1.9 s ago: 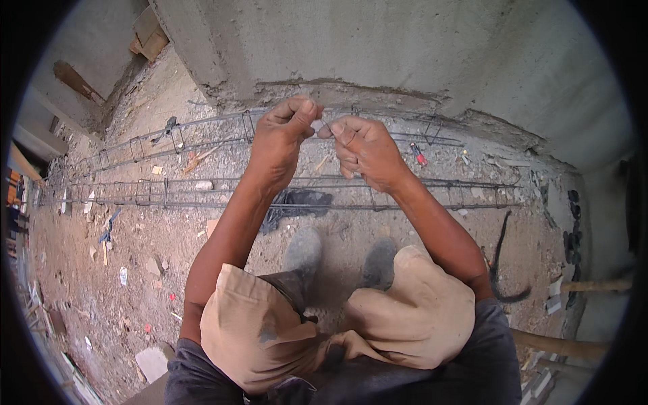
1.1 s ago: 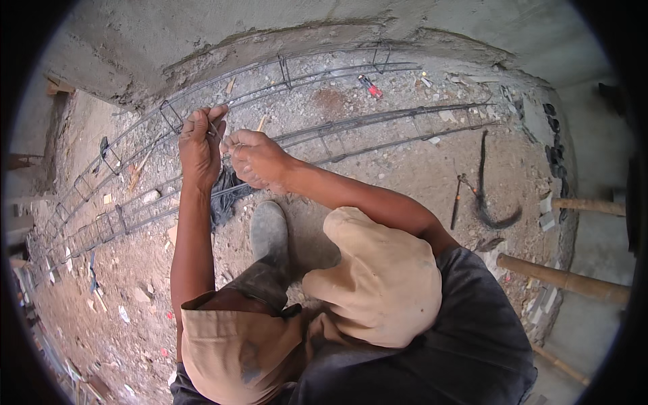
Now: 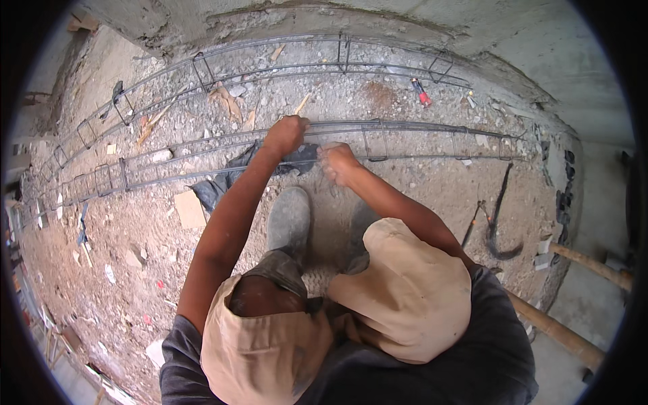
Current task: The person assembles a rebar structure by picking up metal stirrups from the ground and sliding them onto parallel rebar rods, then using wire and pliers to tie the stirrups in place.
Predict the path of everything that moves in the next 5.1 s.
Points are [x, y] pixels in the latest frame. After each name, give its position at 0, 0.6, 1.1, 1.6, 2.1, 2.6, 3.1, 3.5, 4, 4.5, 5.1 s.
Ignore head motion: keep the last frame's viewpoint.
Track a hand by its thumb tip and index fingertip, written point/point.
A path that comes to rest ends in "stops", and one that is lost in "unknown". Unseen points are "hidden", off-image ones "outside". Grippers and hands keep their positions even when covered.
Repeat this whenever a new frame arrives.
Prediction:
short piece of thin tie wire: [314, 142] [310, 133] [315, 122] [316, 117] [319, 125] [315, 128] [316, 120] [317, 128] [315, 129] [316, 129] [311, 127]
right hand: [323, 152]/[318, 150] [316, 143]/[308, 137] [319, 125]/[319, 125] [319, 117]/[327, 107] [323, 134]/[326, 124] [319, 136]/[321, 134] [323, 114]/[330, 108] [327, 142]/[327, 133] [318, 140]/[321, 134] [323, 131]/[322, 133] [318, 125]/[316, 123]

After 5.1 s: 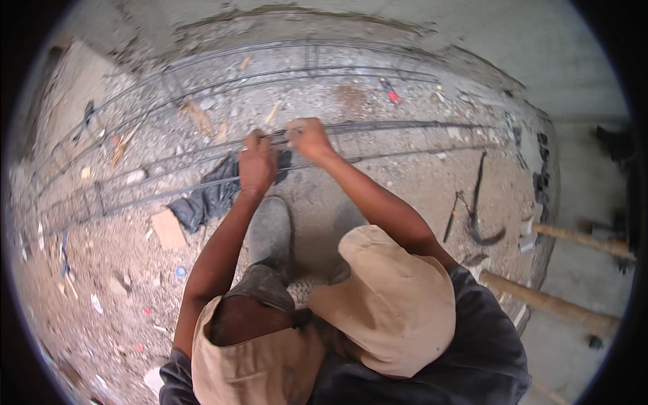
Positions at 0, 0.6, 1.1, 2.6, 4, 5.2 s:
pliers with orange-banded handles: [459, 208] [459, 208] [459, 208] [337, 190] [280, 176] [277, 176]
left hand: [275, 150]/[268, 136] [265, 136]/[265, 146] [267, 140]/[270, 141] [272, 133]/[276, 143] [263, 164]/[260, 166] [276, 169]/[271, 162]
right hand: [284, 133]/[282, 132] [399, 159]/[402, 160] [444, 225]/[449, 228] [372, 209]/[372, 203] [285, 215]/[282, 204] [278, 197]/[277, 202]

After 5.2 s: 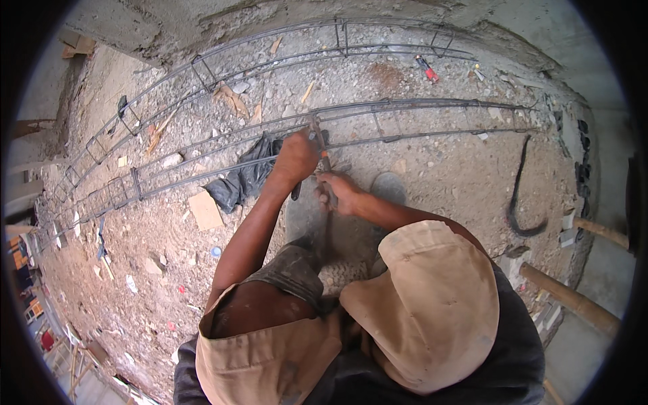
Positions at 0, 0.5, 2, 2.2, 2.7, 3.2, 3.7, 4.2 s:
pliers with orange-banded handles: [318, 154] [314, 155] [326, 156] [331, 154] [337, 156] [342, 148] [339, 154] [339, 154]
left hand: [316, 146]/[311, 139] [310, 148]/[305, 141] [328, 149]/[315, 142] [336, 136]/[333, 145] [340, 128]/[343, 143] [346, 132]/[355, 141] [336, 136]/[354, 144] [344, 137]/[352, 147]
right hand: [319, 175]/[317, 180] [316, 176]/[315, 178] [328, 187]/[317, 176] [334, 184]/[332, 177] [346, 178]/[349, 176] [352, 183]/[366, 165] [351, 172]/[339, 172] [348, 180]/[344, 176]

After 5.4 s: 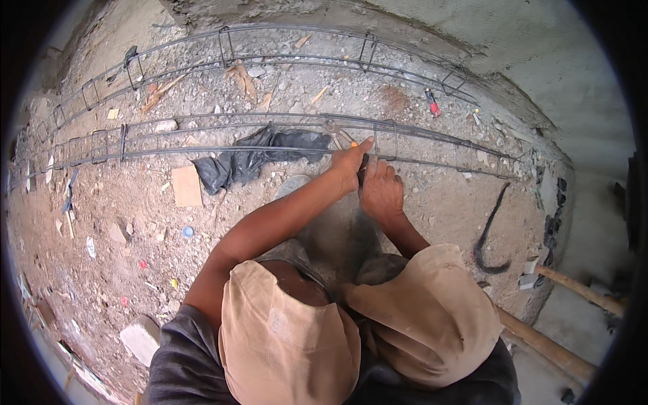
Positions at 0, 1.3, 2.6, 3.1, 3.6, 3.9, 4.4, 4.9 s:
pliers with orange-banded handles: [352, 148] [341, 159] [341, 162] [338, 158] [364, 158] [355, 150] [345, 152] [345, 143]
left hand: [370, 141]/[367, 152] [357, 154]/[357, 161] [349, 141]/[354, 155] [352, 144]/[362, 161] [310, 135]/[304, 128] [290, 122]/[297, 113] stops
right hand: [367, 186]/[376, 158] [345, 197]/[358, 181] [341, 191]/[333, 185] [336, 194]/[347, 174] [380, 183]/[380, 173] [384, 164]/[379, 159] [377, 157]/[375, 152] [376, 155]/[373, 148]

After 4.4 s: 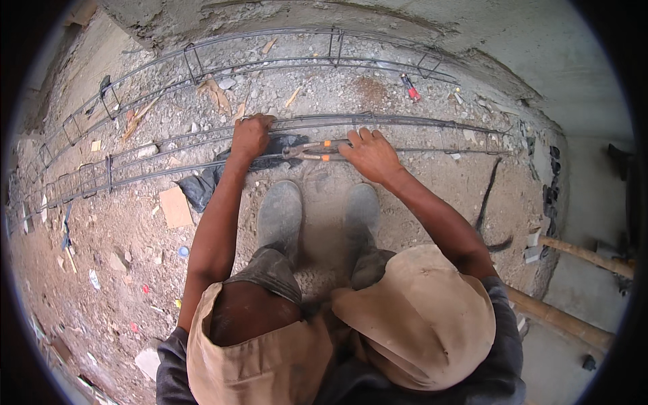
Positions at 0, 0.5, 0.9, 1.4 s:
pliers with orange-banded handles: [324, 151] [323, 142] [367, 175] [393, 223]
left hand: [269, 126]/[273, 120] [268, 125]/[270, 121] [267, 125]/[267, 120] [262, 119]/[258, 108]
right hand: [357, 151]/[354, 146] [356, 149]/[352, 142] [385, 200]/[383, 189] [398, 241]/[403, 237]

